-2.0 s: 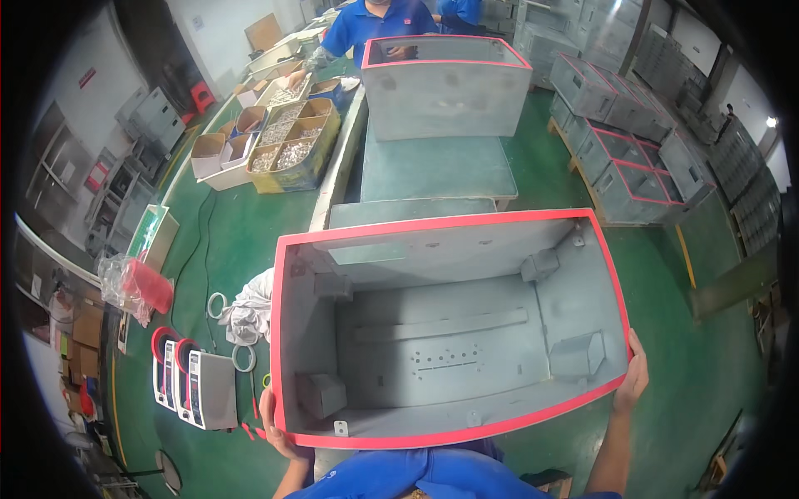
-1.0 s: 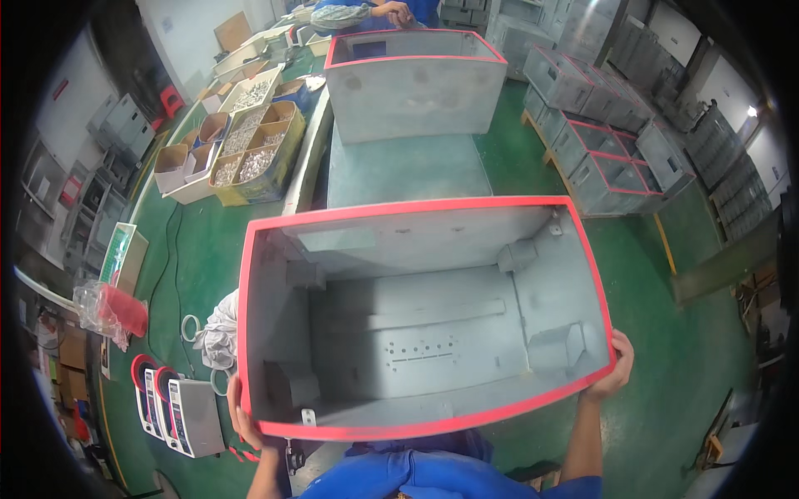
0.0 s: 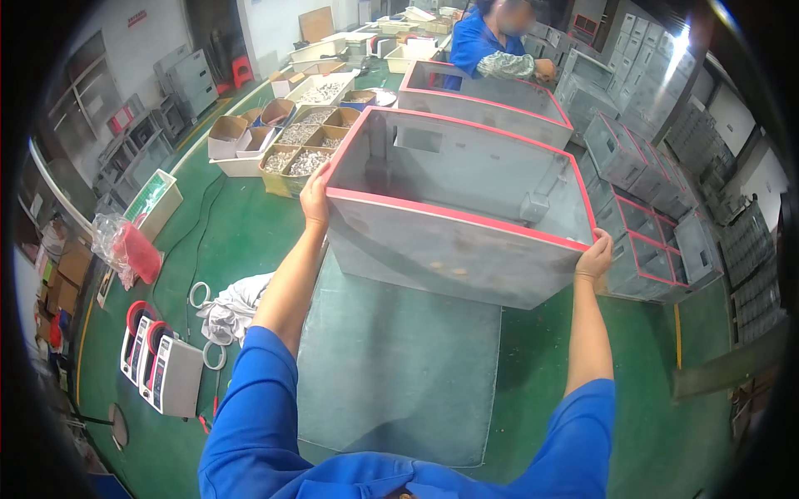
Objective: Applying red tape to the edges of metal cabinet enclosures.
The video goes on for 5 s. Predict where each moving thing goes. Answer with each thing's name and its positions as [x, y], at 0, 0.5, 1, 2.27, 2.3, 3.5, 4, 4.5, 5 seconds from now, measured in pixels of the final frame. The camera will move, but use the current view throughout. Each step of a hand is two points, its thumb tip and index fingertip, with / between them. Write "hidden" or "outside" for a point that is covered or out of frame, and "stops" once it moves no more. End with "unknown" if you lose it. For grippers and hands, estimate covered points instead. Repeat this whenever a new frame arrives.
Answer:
left hand: [319, 179]/[325, 164] [316, 173]/[324, 158] [314, 173]/[322, 158] [315, 169]/[323, 155] [315, 169]/[323, 156] [316, 169]/[324, 155] [314, 171]/[322, 157] [313, 171]/[323, 157] [303, 170]/[313, 158]

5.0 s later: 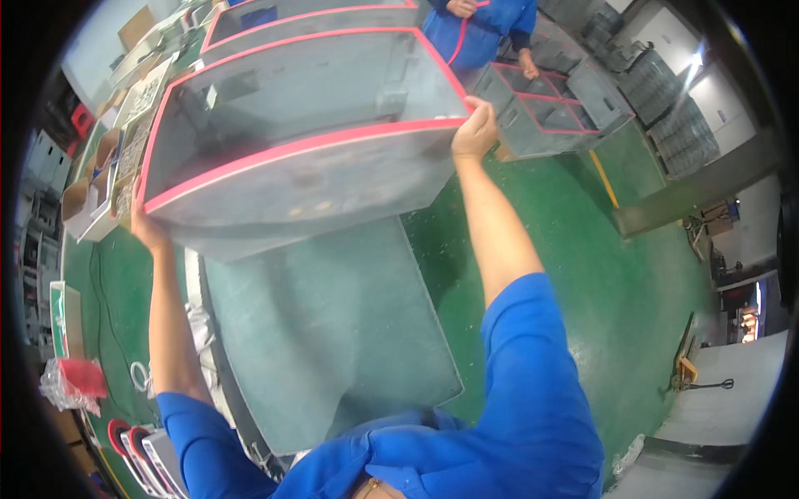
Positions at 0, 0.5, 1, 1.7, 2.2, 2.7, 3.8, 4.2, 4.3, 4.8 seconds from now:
left hand: [137, 201]/[142, 180] [140, 198]/[144, 175] [141, 198]/[144, 175] [142, 198]/[143, 174] [140, 198]/[143, 174] [143, 196]/[147, 173] [167, 148]/[164, 126] [198, 150]/[192, 138] stops
right hand: [481, 108]/[468, 102] [483, 108]/[470, 102] [486, 109]/[472, 102] [485, 107]/[471, 101] [486, 109]/[471, 103] [438, 230]/[445, 225] [431, 258]/[427, 268] stops

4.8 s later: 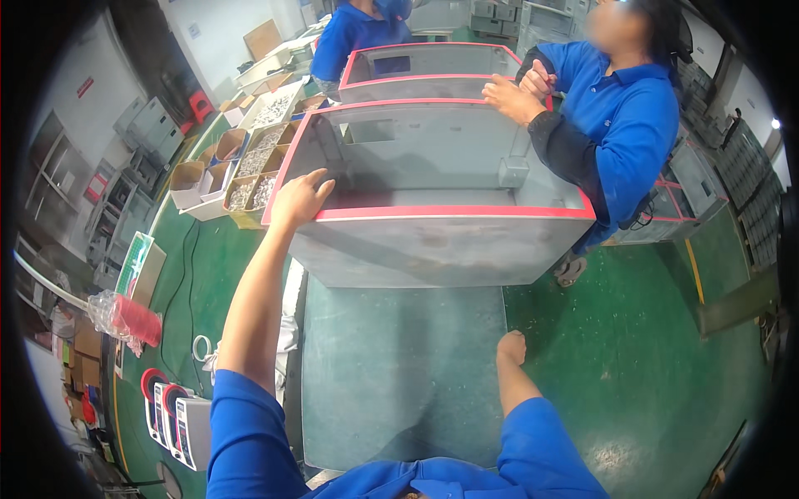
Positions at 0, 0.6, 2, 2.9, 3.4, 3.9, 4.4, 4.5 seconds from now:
right hand: [520, 331]/[514, 339] [520, 331]/[512, 340] [520, 331]/[511, 340] [520, 331]/[511, 340] [466, 250]/[470, 214] [487, 57]/[515, 40] [461, 176]/[465, 167] [459, 182]/[463, 175]

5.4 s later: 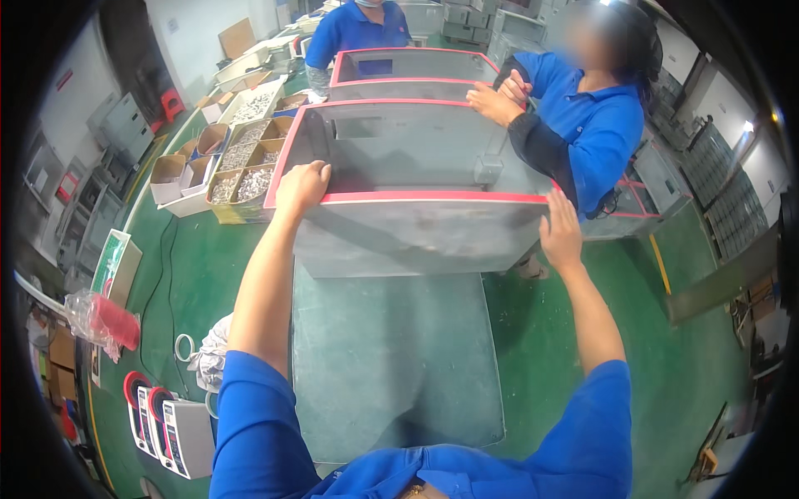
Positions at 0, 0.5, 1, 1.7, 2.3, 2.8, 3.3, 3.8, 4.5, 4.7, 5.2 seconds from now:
left hand: [328, 166]/[322, 170] [330, 166]/[322, 173] [329, 166]/[322, 171] [329, 166]/[322, 170] [326, 164]/[322, 168] [326, 165]/[321, 170] [324, 168]/[319, 172] [328, 169]/[322, 173] [325, 174]/[321, 175] [323, 172]/[320, 172] [301, 167]/[293, 150]
right hand: [546, 219]/[551, 194] [553, 221]/[562, 194] [552, 224]/[561, 194] [470, 220]/[472, 188] [346, 220]/[337, 192] [511, 210]/[520, 185] [485, 161]/[489, 166] [492, 167]/[493, 172] [493, 173]/[492, 175] stops

